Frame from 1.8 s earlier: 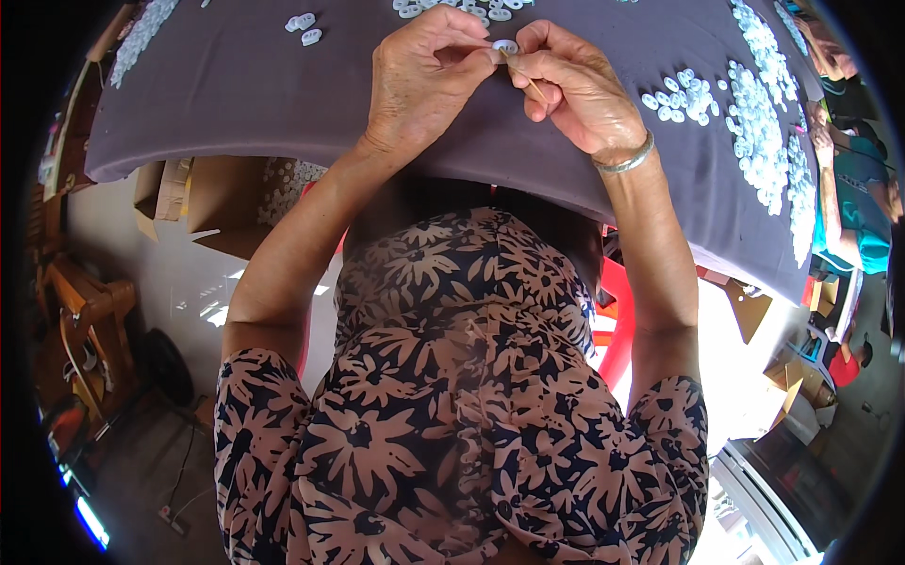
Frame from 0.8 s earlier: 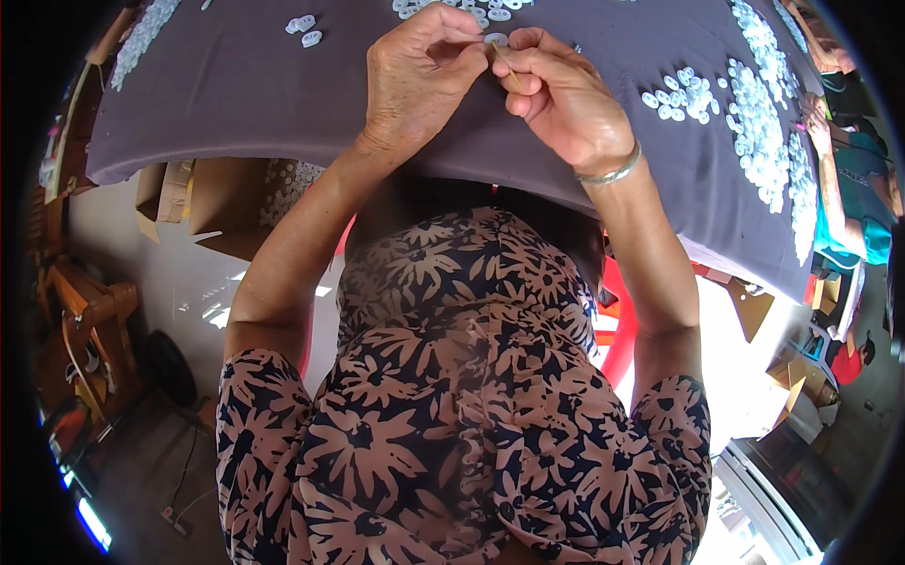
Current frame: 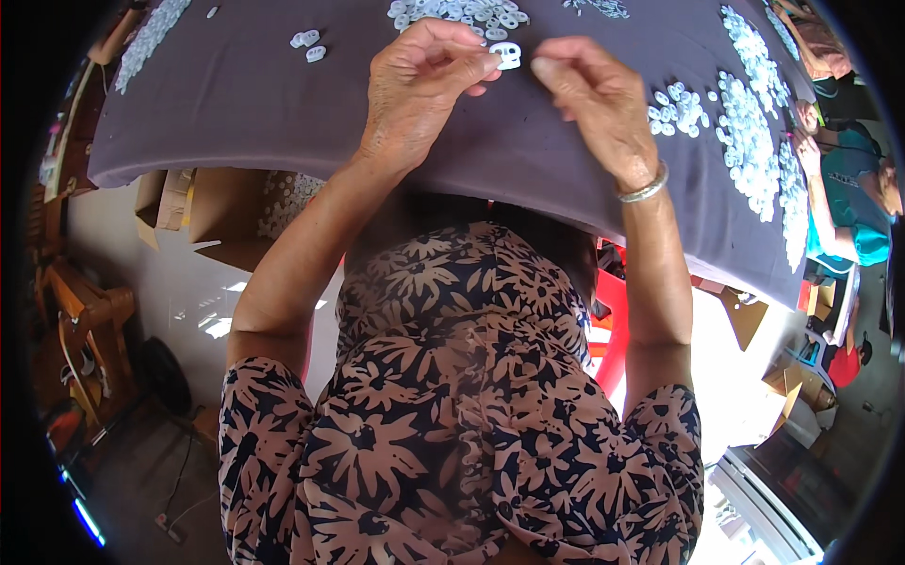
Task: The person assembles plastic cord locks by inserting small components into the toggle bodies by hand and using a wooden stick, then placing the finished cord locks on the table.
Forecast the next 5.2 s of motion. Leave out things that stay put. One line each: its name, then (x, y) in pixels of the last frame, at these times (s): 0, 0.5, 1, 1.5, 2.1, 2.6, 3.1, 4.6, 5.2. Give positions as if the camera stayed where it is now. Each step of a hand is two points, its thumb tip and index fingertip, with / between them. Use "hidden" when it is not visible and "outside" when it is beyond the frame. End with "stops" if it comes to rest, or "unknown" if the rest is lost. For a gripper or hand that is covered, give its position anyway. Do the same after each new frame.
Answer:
thin wooden stick: (565, 85) (598, 83) stops
white oval cord lock body: (505, 55) (506, 64) (484, 39) hidden hidden hidden hidden hidden hidden
white cord lock plunger with spring: hidden hidden (505, 77) (527, 66) (513, 80) stops
left hand: (492, 59)/(483, 43) (486, 57)/(487, 38) (472, 39)/(458, 26) (497, 59)/(494, 49) (509, 70)/(504, 65) (497, 53)/(499, 57) (499, 59)/(504, 61) unknown
right hand: (550, 63)/(552, 56) (509, 79)/(503, 83) (506, 86)/(500, 85) (523, 73)/(524, 73) (517, 81)/(523, 79) (515, 77)/(519, 78) (511, 79)/(511, 80) (512, 82)/(507, 85) (513, 83)/(507, 87)

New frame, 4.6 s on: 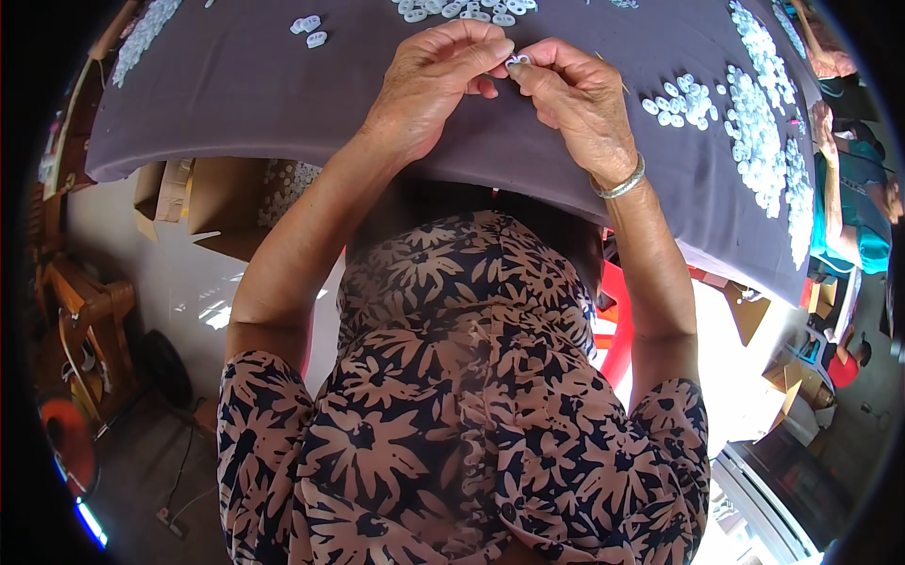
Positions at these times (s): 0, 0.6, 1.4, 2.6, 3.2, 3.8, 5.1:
white oval cord lock body: hidden hidden hidden hidden (511, 61) hidden (526, 39)
white cord lock plunger with spring: (518, 59) (517, 61) (515, 62) (514, 56) (500, 37) (502, 49) (508, 64)
right hand: (519, 68)/(513, 71) (520, 69)/(513, 73) (516, 69)/(509, 74) (514, 65)/(508, 66) (542, 54)/(531, 48) (516, 53)/(508, 52) (534, 39)/(527, 30)

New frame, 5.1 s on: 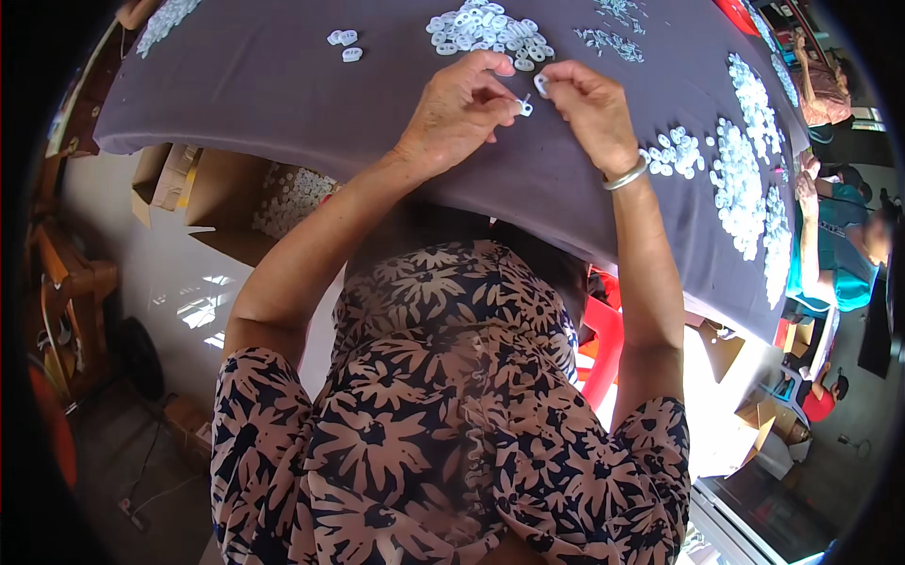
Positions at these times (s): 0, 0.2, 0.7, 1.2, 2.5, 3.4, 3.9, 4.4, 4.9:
white oval cord lock body: (542, 85) (537, 82) (528, 93) (524, 98) (524, 101) (523, 97) (529, 98) (535, 102) (537, 110)
right hand: (549, 86)/(543, 76) (547, 82)/(534, 75) (537, 92)/(525, 84) (535, 99)/(523, 89) (536, 99)/(529, 92) (534, 110)/(531, 100) (523, 114)/(524, 89) (528, 112)/(533, 87) (526, 117)/(536, 91)

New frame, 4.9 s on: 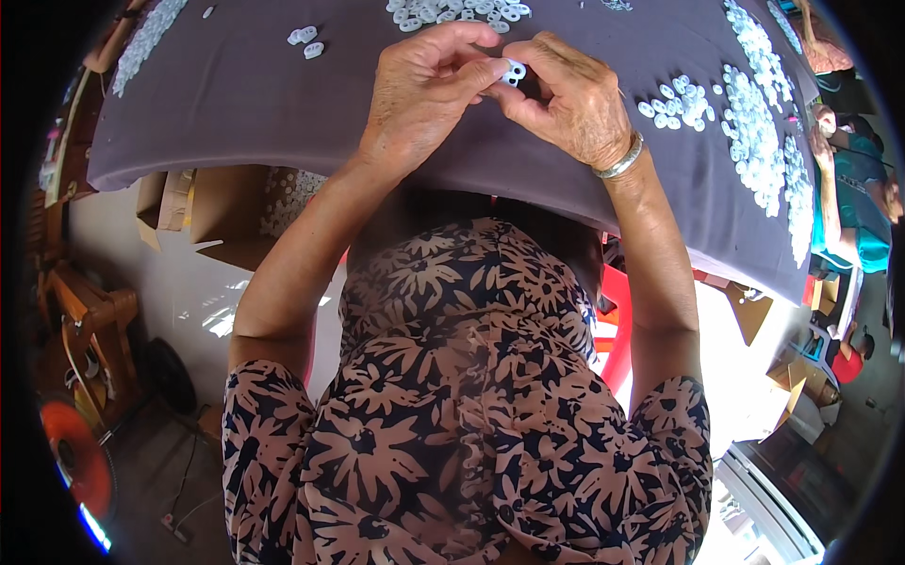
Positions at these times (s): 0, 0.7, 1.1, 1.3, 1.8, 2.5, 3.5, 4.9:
white oval cord lock body: (513, 72) (504, 86) (494, 82) (497, 86) (490, 85) (498, 80) (484, 86) (492, 54)
left hand: (502, 63)/(501, 43) (495, 75)/(504, 42) (491, 68)/(507, 34) (488, 75)/(500, 48) (484, 75)/(496, 48) (493, 74)/(515, 21) (474, 78)/(511, 32) (485, 39)/(499, 1)
right hand: (504, 81)/(509, 52) (481, 101)/(512, 88) (479, 96)/(516, 88) (481, 97)/(514, 79) (471, 100)/(502, 84) (479, 99)/(502, 77) (469, 100)/(491, 90) (474, 68)/(495, 51)

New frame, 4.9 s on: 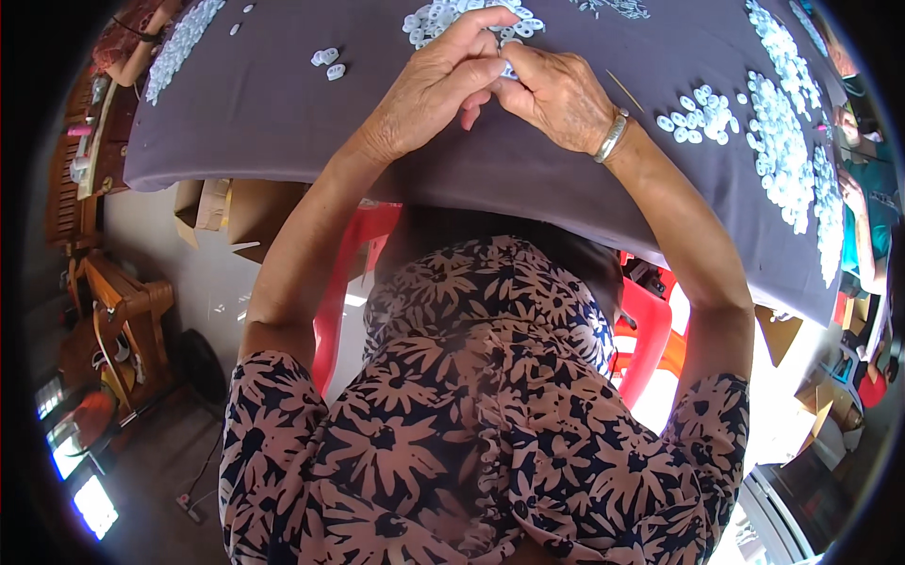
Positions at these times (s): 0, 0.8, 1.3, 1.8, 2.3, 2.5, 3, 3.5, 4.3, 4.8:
white oval cord lock body: (508, 71) (523, 87) (526, 104) (528, 115) (524, 112) (529, 110) (518, 103) (524, 96) (515, 83) (509, 77)
left hand: (498, 57)/(511, 17) (515, 81)/(525, 28) (523, 90)/(531, 37) (531, 100)/(537, 50) (491, 73)/(514, 66) (506, 60)/(547, 71) (487, 45)/(566, 69) (473, 27)/(572, 63) (470, 23)/(557, 54) (477, 27)/(549, 48)
right hand: (492, 84)/(512, 67) (503, 115)/(525, 75) (505, 129)/(530, 96) (503, 142)/(529, 112) (502, 140)/(530, 105) (498, 140)/(516, 95) (491, 126)/(506, 83) (501, 113)/(515, 80) (493, 101)/(508, 69) (495, 95)/(511, 71)

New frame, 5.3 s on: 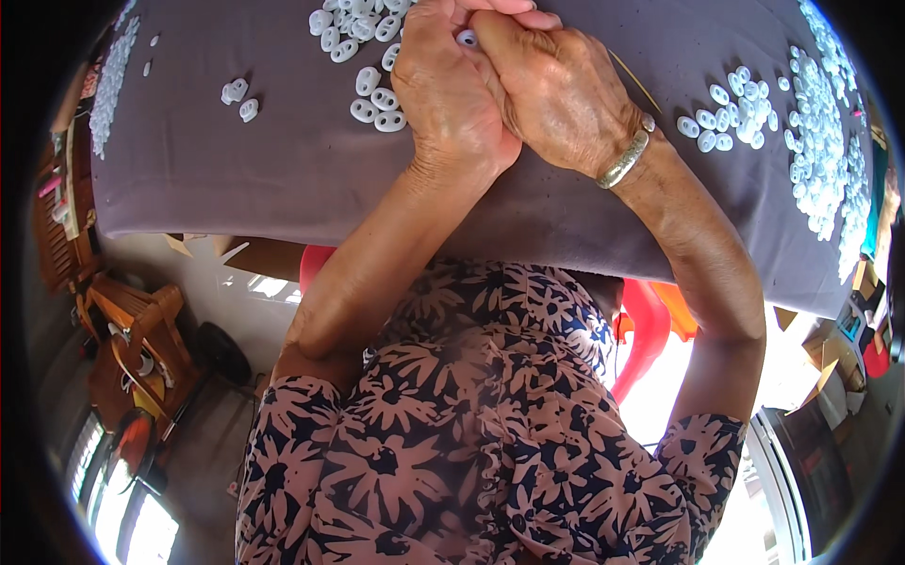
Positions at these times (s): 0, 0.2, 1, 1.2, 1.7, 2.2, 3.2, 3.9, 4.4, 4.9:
white oval cord lock body: (468, 38) (470, 52) (505, 47) (498, 53) (295, 62) (279, 45) stops
white oval cord lock body: (363, 110) (363, 110) (363, 110) (363, 110) (363, 110) (363, 110) (391, 92) (466, 45) (463, 50) (452, 65)
left hand: outside/(517, 9) outside/(524, 1) (487, 59)/(489, 14) (489, 54)/(485, 20) (286, 48)/(282, 37) (352, 63)/(345, 47) (412, 66)/(412, 42) (478, 29)/outside (477, 37)/(469, 8) (468, 41)/(468, 24)
right hand: (468, 72)/(475, 36) (464, 74)/(487, 46) (483, 66)/(515, 31) (486, 71)/(510, 36) (502, 39)/(508, 31) (458, 72)/(458, 59) (489, 29)/(499, 17) (508, 17)/(494, 16) (509, 27)/(497, 35) (519, 50)/(518, 45)

